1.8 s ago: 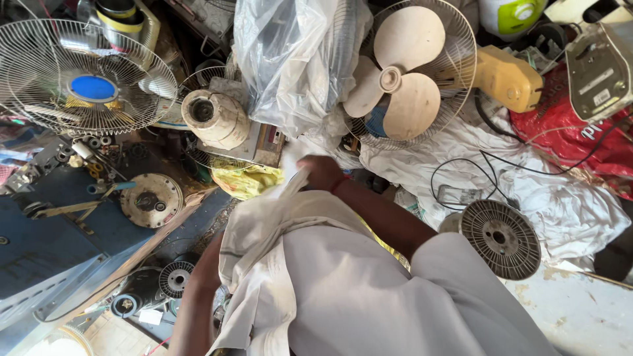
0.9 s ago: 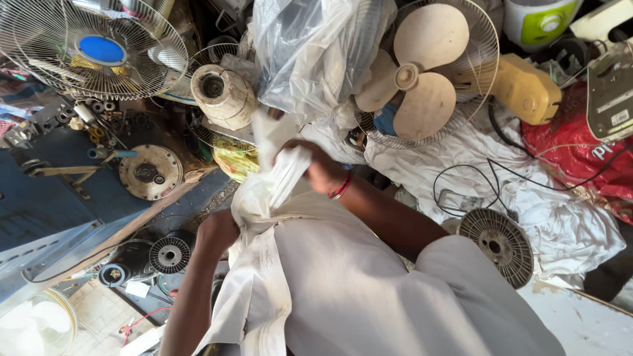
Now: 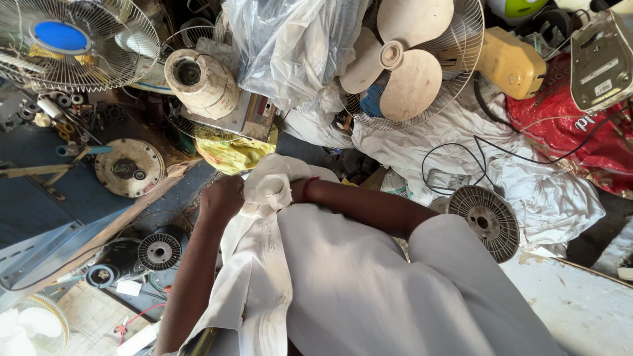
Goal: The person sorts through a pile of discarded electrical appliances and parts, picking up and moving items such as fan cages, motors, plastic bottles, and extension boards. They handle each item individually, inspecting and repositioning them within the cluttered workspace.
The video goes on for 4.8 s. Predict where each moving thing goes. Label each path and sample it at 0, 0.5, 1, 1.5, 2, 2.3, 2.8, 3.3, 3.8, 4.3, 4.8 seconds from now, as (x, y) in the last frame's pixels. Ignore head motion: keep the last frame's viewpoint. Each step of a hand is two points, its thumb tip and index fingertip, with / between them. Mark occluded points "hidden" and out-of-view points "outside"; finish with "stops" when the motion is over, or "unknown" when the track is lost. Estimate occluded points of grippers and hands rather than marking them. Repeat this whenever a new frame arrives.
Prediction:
left hand: (247, 190)/(242, 188) (234, 207)/(230, 205) (244, 174)/(242, 172) (324, 123)/(317, 118) (376, 72)/(373, 51) (381, 68)/(376, 53) (380, 59)/(367, 65) (379, 56)/(365, 66) (374, 66)/(367, 59) (372, 73)/(373, 60) (375, 74)/(368, 59)
right hand: (273, 213)/(267, 206) (276, 189)/(271, 179) (345, 179)/(346, 174) (377, 182)/(378, 176) (384, 212)/(383, 205) (379, 228)/(378, 224) (379, 215)/(380, 210) (373, 216)/(374, 211) (371, 217)/(371, 213) (376, 219)/(376, 214) (383, 198)/(383, 194)

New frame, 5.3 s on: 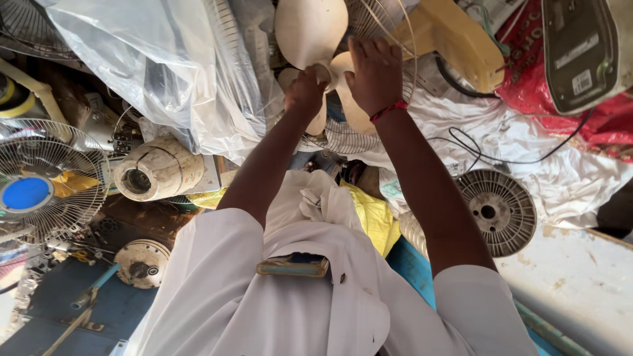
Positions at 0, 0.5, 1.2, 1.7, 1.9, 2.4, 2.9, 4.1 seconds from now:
yellow wall fan with wire cage: (391, 32) (391, 32) (391, 32) (391, 32) (391, 32) (391, 32) (391, 32) (403, 41)
beige three-blade fan propeller: (321, 72) (323, 72) (327, 67) (325, 68) (325, 65) (327, 63) (329, 68) (333, 81)
round beige blade cap nut: (319, 75) (322, 75) (324, 71) (323, 72) (323, 69) (323, 67) (324, 71) (331, 84)
left hand: (328, 82)/(312, 70) (329, 84)/(317, 74) (332, 75)/(314, 72) (326, 65)/(317, 80) (320, 60)/(318, 81) (327, 66)/(317, 65) (332, 72)/(314, 68) (294, 87)/(287, 78)
right hand: (347, 74)/(353, 43) (355, 71)/(358, 60) (355, 77)/(359, 66) (355, 71)/(359, 60) (354, 69)/(358, 58) (354, 71)/(360, 61) (357, 84)/(361, 75) (418, 72)/(424, 63)

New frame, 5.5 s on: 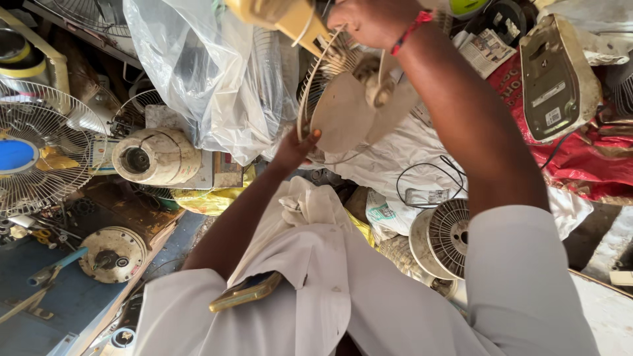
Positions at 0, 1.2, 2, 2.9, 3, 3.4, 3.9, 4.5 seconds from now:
yellow wall fan with wire cage: (331, 57) (326, 50) (319, 49) (335, 45) stops
beige three-blade fan propeller: (374, 94) (365, 104) (352, 106) stops
round beige blade cap nut: (381, 97) (369, 106) (356, 110) (352, 110) (352, 111) (351, 110) (354, 109) (356, 107)
left hand: (315, 132)/(308, 122) (285, 122)/(296, 129) (286, 133)/(273, 138) (295, 98)/(290, 101) stops
right hand: (344, 19)/(334, 27) (366, 103)/(375, 100) (352, 105)/(364, 103) (351, 105)/(358, 108) (355, 102)/(357, 108) (356, 102)/(353, 111) (351, 106)/(359, 106) (348, 111)/(360, 103)

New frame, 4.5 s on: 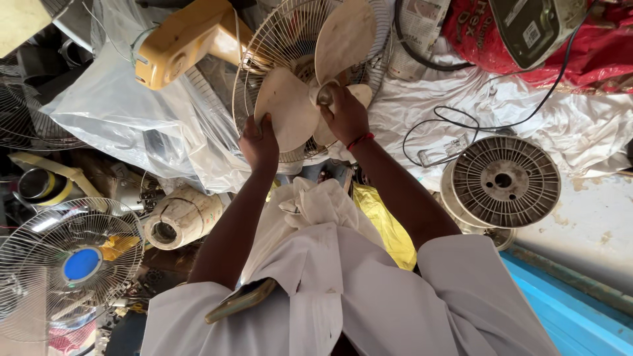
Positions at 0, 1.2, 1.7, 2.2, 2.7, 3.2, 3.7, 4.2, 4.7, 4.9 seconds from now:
round beige blade cap nut: (327, 95) (325, 95) (324, 95) (323, 95) (322, 96) (325, 96) (331, 96) (332, 97) (336, 96) (340, 94)
left hand: (266, 116)/(263, 121) (264, 114)/(260, 118) (263, 114)/(259, 119) (262, 113)/(258, 117) (262, 115)/(258, 117) (266, 123)/(262, 126) (272, 137)/(267, 143) (275, 138)/(271, 145) (283, 144)/(279, 145) (289, 150)/(285, 149)
right hand: (322, 103)/(330, 89) (324, 94)/(331, 93) (329, 88)/(331, 97) (328, 87)/(325, 98) (330, 90)/(331, 98) (325, 96)/(334, 92) (328, 101)/(338, 94) (332, 101)/(344, 92) (334, 105)/(345, 90) (341, 95)/(347, 97)

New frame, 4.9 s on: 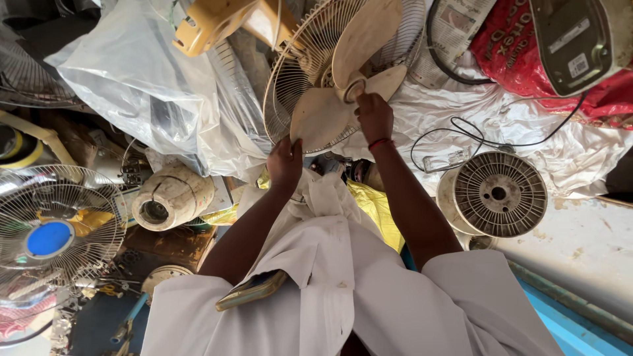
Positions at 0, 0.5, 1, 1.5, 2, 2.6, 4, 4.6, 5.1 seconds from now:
round beige blade cap nut: (356, 91) (362, 92) (364, 90) (360, 92) (358, 91) (356, 90) (365, 102) (368, 121) hidden
left hand: (298, 140)/(294, 139) (308, 146)/(303, 138) (306, 142)/(302, 136) (302, 143)/(298, 139) (301, 142)/(297, 141) (300, 141)/(294, 144) (296, 137)/(289, 143) (291, 140)/(289, 142) (280, 126)/(281, 120)
right hand: (357, 92)/(361, 95) (371, 87)/(365, 97) (375, 84)/(365, 99) (371, 87)/(365, 97) (362, 87)/(360, 97) (356, 91)/(361, 87) (378, 98)/(367, 96) (372, 100)/(369, 103) (348, 84)/(352, 75)

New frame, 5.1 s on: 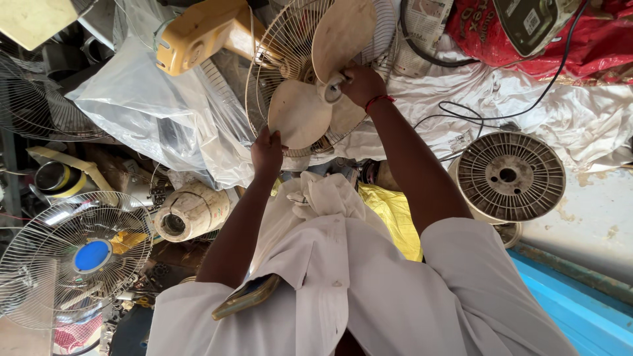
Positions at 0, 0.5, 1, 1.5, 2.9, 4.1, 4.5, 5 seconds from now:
beige three-blade fan propeller: (331, 91) (342, 101) (343, 102) (334, 94) (336, 92) (337, 95) (335, 92) (331, 90)
left hand: (277, 133)/(279, 128) (288, 145)/(288, 139) (296, 153)/(296, 141) (281, 138)/(280, 132) (289, 145)/(288, 136) (286, 144)/(285, 148) (276, 135)/(277, 136) (274, 135)/(271, 138)
right hand: (338, 85)/(341, 76) (354, 95)/(355, 83) (357, 98)/(356, 84) (344, 87)/(345, 73) (346, 89)/(346, 76) (345, 91)/(350, 79) (343, 87)/(348, 78) (339, 88)/(344, 80)

